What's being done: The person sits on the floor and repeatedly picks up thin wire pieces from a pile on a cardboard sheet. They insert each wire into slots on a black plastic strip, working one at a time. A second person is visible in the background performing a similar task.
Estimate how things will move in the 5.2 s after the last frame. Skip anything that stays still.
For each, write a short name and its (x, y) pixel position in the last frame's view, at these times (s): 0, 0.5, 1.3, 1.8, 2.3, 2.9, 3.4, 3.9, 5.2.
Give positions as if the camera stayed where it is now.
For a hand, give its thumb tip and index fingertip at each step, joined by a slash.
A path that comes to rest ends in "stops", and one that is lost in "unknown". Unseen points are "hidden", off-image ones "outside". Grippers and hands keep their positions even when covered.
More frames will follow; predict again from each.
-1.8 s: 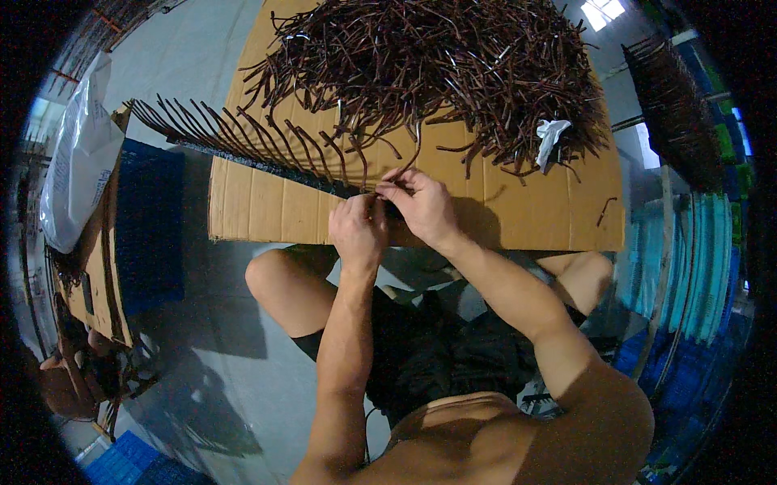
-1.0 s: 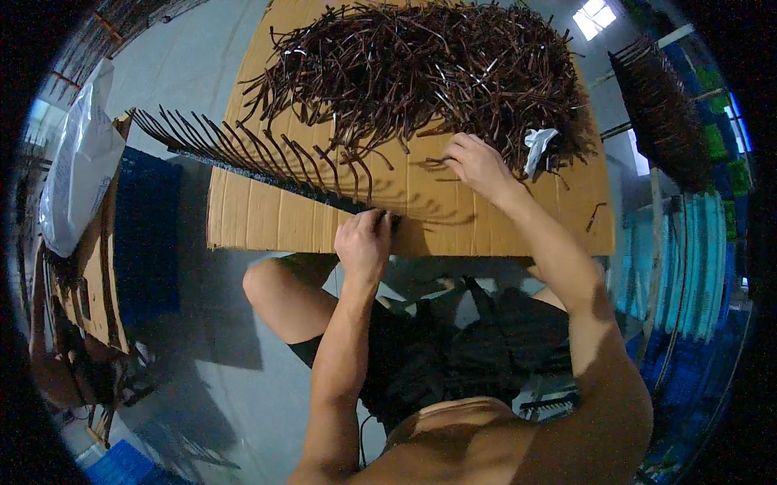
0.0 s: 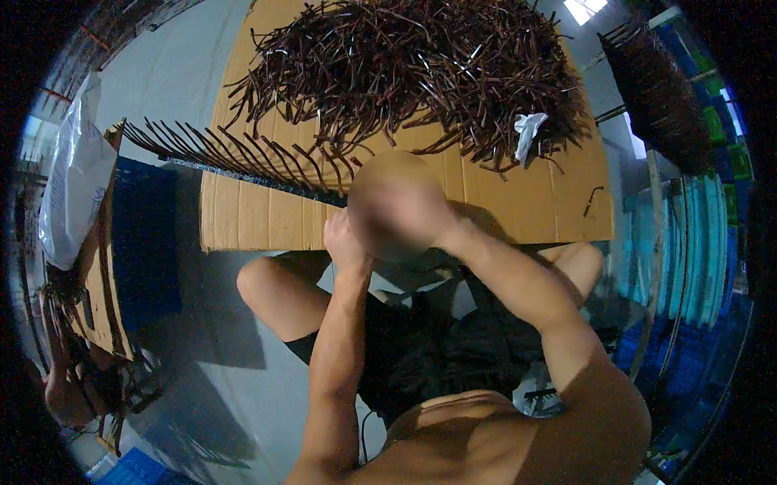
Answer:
black slotted strip: (267, 182) (259, 181) (259, 179) (258, 181) (263, 186) (537, 201) (647, 200) (648, 170) hidden
curved brown wire piece: (351, 173) (335, 171) (341, 167) (336, 169) hidden hidden hidden hidden hidden
curved brown wire piece: hidden hidden (412, 165) (393, 176) hidden hidden hidden hidden hidden
curved brown wire piece: hidden hidden (425, 178) (409, 185) hidden hidden hidden hidden hidden
left hand: (371, 210)/(363, 209) (379, 213)/(369, 209) (376, 209)/(371, 207) (373, 210)/(368, 210) (371, 201)/(362, 205) (449, 251)/(434, 240) (612, 190)/(610, 181) (617, 146)/(607, 139) (337, 204)/(344, 198)
right hand: (380, 202)/(377, 188) (433, 151)/(429, 141) (391, 195)/(386, 192) (381, 203)/(382, 199) (403, 160)/(414, 137) (589, 206)/(578, 194) (669, 203)/(666, 202) (662, 169)/(653, 170) (514, 210)/(504, 165)

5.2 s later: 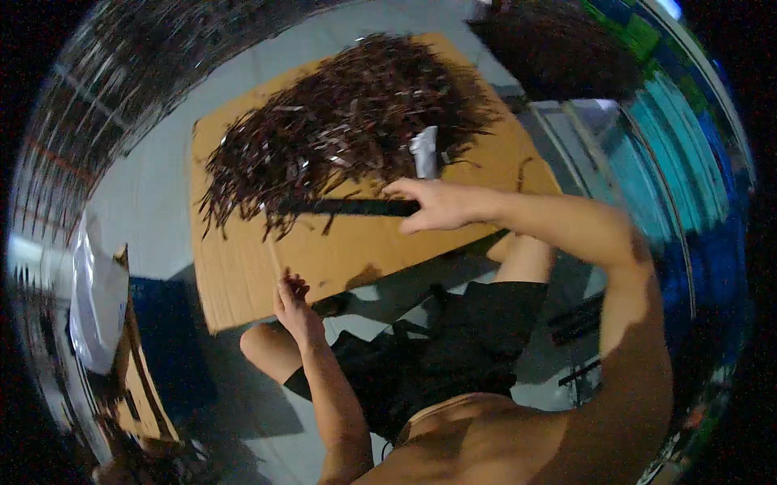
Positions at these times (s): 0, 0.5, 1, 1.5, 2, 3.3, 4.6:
black slotted strip: (407, 209) (372, 256) (376, 241) (371, 239) (363, 240) (369, 239) (364, 247)
curved brown wire piece: hidden (328, 237) (349, 218) (332, 204) (270, 253) (259, 256) (242, 262)
curved brown wire piece: hidden hidden hidden hidden hidden (287, 240) (254, 255)
left hand: (282, 283)/(288, 277) (264, 312)/(261, 310) (279, 283)/(278, 284) (281, 279)/(278, 280) (280, 276)/(277, 277) (290, 272)/(283, 272) (281, 267)/(280, 270)
right hand: (405, 230)/(388, 198) (323, 243)/(326, 233) (349, 227)/(350, 210) (322, 187)/(326, 195) (269, 265)/(275, 261) (282, 258)/(284, 254) (322, 190)/(330, 188)

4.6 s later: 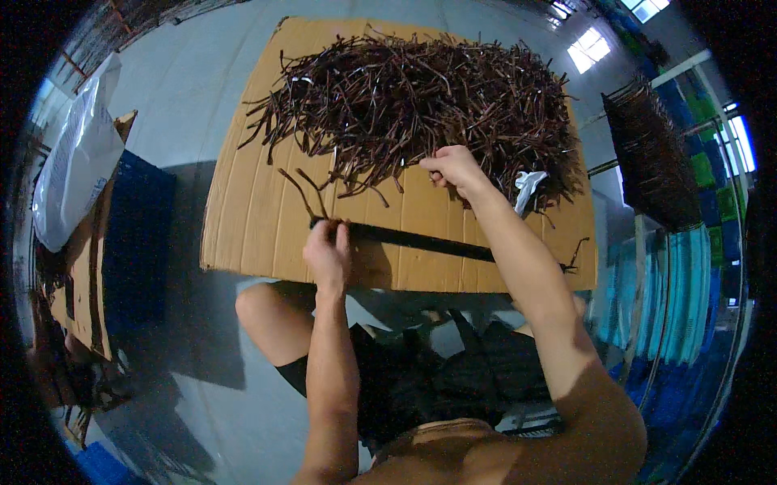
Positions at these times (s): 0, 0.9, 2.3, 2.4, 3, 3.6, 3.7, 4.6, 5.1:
black slotted strip: (443, 246) (433, 241) (424, 242) (419, 241) (410, 236) (415, 236) (417, 236) (394, 244) (395, 242)
curved brown wire piece: (300, 189) (296, 180) (287, 183) (276, 187) (273, 167) (277, 171) (277, 170) (251, 176) (254, 172)
curved brown wire piece: (318, 189) (315, 180) (305, 183) (294, 186) (289, 169) (294, 171) (294, 171) (265, 176) (268, 173)
curved brown wire piece: (416, 162) (349, 188) (323, 186) (313, 188) (306, 171) (311, 174) (310, 174) (281, 178) (283, 176)
curved brown wire piece: hidden hidden (339, 191) (329, 191) (323, 176) (327, 178) (328, 178) (296, 184) (299, 180)
curved brown wire piece: hidden hidden hidden hidden (357, 190) (359, 184) (360, 185) (315, 187) (317, 184)
right hand: (423, 163)/(430, 165) (335, 204)/(339, 200) (345, 213)/(335, 198) (347, 207)/(332, 192) (364, 186)/(363, 189) (351, 199)/(354, 192) (351, 198)/(353, 193) (374, 172)/(368, 168) (360, 188)/(353, 180)

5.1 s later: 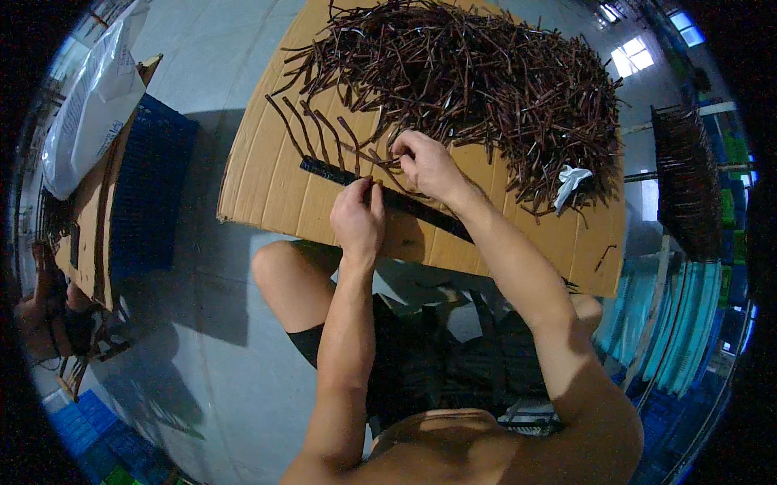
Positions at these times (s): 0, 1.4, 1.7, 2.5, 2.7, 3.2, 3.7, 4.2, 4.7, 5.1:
curved brown wire piece: (287, 122) (297, 126) (294, 124) (281, 130) (276, 133) (277, 134) (284, 120) (279, 126) (265, 123) (266, 122)
curved brown wire piece: (302, 125) (313, 128) (311, 128) (297, 132) (292, 135) (292, 136) (298, 124) (293, 129) (278, 126) (280, 124)
curved brown wire piece: (319, 130) (331, 135) (328, 134) (314, 136) (309, 139) (306, 141) (313, 129) (307, 133) (292, 129) (294, 127)
curved brown wire piece: (336, 136) (347, 142) (346, 142) (332, 142) (326, 145) (321, 147) (328, 135) (321, 139) (307, 135) (309, 133)
curved brown wire piece: (356, 143) (366, 150) (363, 148) (350, 149) (345, 152) (340, 154) (346, 141) (339, 145) (324, 141) (327, 139)
curved brown wire piece: (386, 160) (404, 161) (383, 157) (372, 154) (367, 158) (360, 159) (367, 147) (360, 151) (343, 146) (346, 143)
curved brown wire piece: hidden (448, 165) (456, 163) (407, 160) (402, 166) (376, 168) (382, 156) (375, 160) (358, 153) (362, 150)
curved brown wire piece: hidden hidden hidden hidden hidden hidden (434, 164) (393, 169) (376, 160) (380, 158)
curved brown wire piece: hidden hidden hidden hidden hidden hidden hidden hidden (446, 139) (457, 163)
left hand: (374, 184)/(366, 180) (384, 192)/(377, 190) (376, 191)/(371, 191) (385, 194)/(377, 194) (382, 196)/(376, 197) (397, 201)/(389, 194) (399, 195)/(392, 192) (393, 199)/(385, 198) stops
right hand: (401, 153)/(395, 144) (391, 181)/(392, 173) (395, 178)/(390, 167) (396, 176)/(397, 169) (392, 183)/(392, 173) (486, 145)/(492, 139) (412, 179)/(411, 179) (396, 193)/(394, 183) (446, 143)/(451, 145) (454, 177)/(450, 174)

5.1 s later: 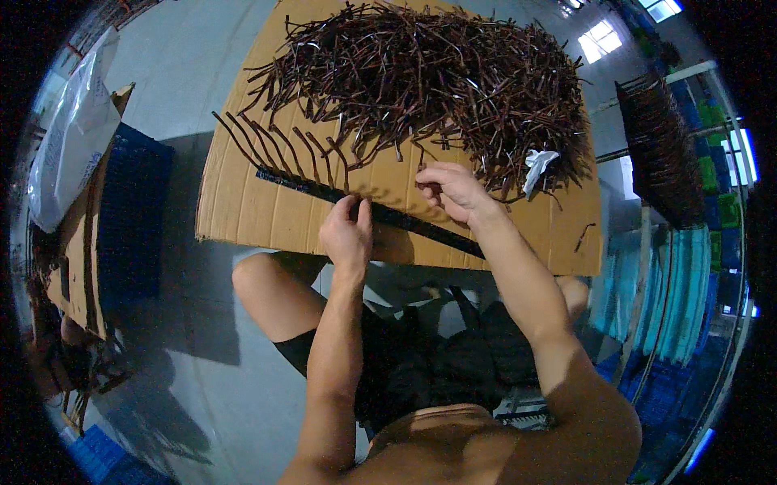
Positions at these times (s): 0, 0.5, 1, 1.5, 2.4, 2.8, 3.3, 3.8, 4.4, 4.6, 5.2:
black slotted strip: (391, 216) (390, 217) (395, 217) (386, 218) (379, 214) (379, 214) (383, 212) (377, 213) stops
curved brown wire piece: (234, 139) (235, 138) (237, 138) (222, 142) (218, 138) stops
curved brown wire piece: (248, 141) (247, 139) (249, 139) (234, 142) (230, 137) stops
curved brown wire piece: (261, 142) (261, 141) (261, 142) (246, 144) (242, 139) stops
curved brown wire piece: (276, 147) (274, 146) (275, 146) (258, 147) (256, 142) stops
curved brown wire piece: (293, 150) (292, 149) (291, 150) (275, 151) (271, 146) stops
curved brown wire piece: (311, 153) (311, 152) (309, 153) (292, 154) (290, 149) stops
curved brown wire piece: (327, 158) (328, 158) (324, 159) (307, 158) (304, 153) stops
curved brown wire piece: (345, 164) (346, 162) (341, 162) (324, 159) stops
curved brown wire piece: (421, 161) (390, 166) (358, 167) (337, 159) stops
curved brown wire piece: hidden hidden hidden hidden hidden hidden (452, 147) (390, 170) (362, 168) stops
right hand: (419, 175)/(416, 173) (370, 191)/(373, 185) (370, 194)/(365, 187) (449, 137)/(455, 137) (447, 143)/(459, 152) (446, 141)/(459, 133) (447, 157)/(457, 156) (372, 182)/(374, 180) (359, 193)/(363, 189) (374, 190)/(373, 190) (373, 200)/(376, 194)

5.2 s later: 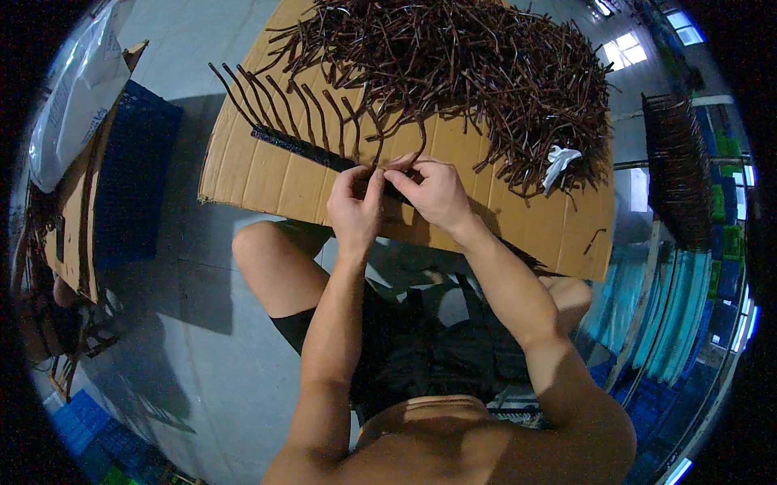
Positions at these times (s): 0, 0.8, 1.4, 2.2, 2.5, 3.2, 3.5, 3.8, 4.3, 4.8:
black slotted strip: (391, 188) (395, 190) (393, 188) (377, 182) stops
curved brown wire piece: (231, 95) (231, 95) (229, 96) (210, 95) (210, 92) (208, 92) (208, 93) (208, 93) (207, 93) (199, 90)
curved brown wire piece: (244, 95) (244, 96) (243, 96) (222, 94) (221, 92) (220, 91) (220, 92) (220, 94) (219, 94) (212, 91)
curved brown wire piece: (257, 97) (257, 98) (255, 98) (233, 95) (233, 93) (232, 94) (232, 94) (232, 94) (231, 95) (224, 92)
curved brown wire piece: (271, 102) (270, 103) (269, 104) (245, 99) (244, 96) (243, 97) (243, 98) (244, 99) (243, 99) (237, 95)
curved brown wire piece: (288, 105) (287, 107) (284, 107) (259, 102) (258, 99) (257, 100) (257, 100) (257, 101) (255, 102) (249, 97)
curved brown wire piece: (307, 110) (306, 112) (303, 112) (274, 105) (274, 101) (273, 102) (273, 102) (273, 103) (270, 106) (264, 101)
curved brown wire piece: (322, 116) (321, 118) (319, 119) (288, 110) (288, 106) (287, 107) (287, 107) (287, 108) (284, 111) (278, 106)
curved brown wire piece: (341, 121) (340, 123) (337, 123) (306, 114) (305, 111) (303, 111) (305, 110) (303, 112) (300, 115) (292, 110)
curved brown wire piece: (357, 127) (356, 129) (354, 130) (321, 120) (320, 116) (319, 117) (319, 116) (318, 118) (315, 120) (305, 115)
curved brown wire piece: (381, 138) (379, 142) (375, 140) (343, 128) (342, 123) (340, 123) (342, 123) (340, 123) (336, 126) (324, 122)
curved brown wire piece: (420, 148) (434, 143) (403, 153) (366, 140) (366, 136) (363, 136) (365, 135) (363, 135) (359, 139) (346, 133)
curved brown wire piece: hidden hidden hidden hidden (425, 134) (402, 160) (429, 172) (404, 143) (380, 152) (364, 140)
right hand: (391, 174)/(394, 169) (401, 166)/(402, 158) (383, 177)/(394, 172) (435, 107)/(442, 108) (419, 140)/(423, 141) (399, 145)/(408, 147) (419, 169)/(431, 160) (393, 157)/(393, 150) (373, 174)/(380, 165) (433, 118)/(427, 109)

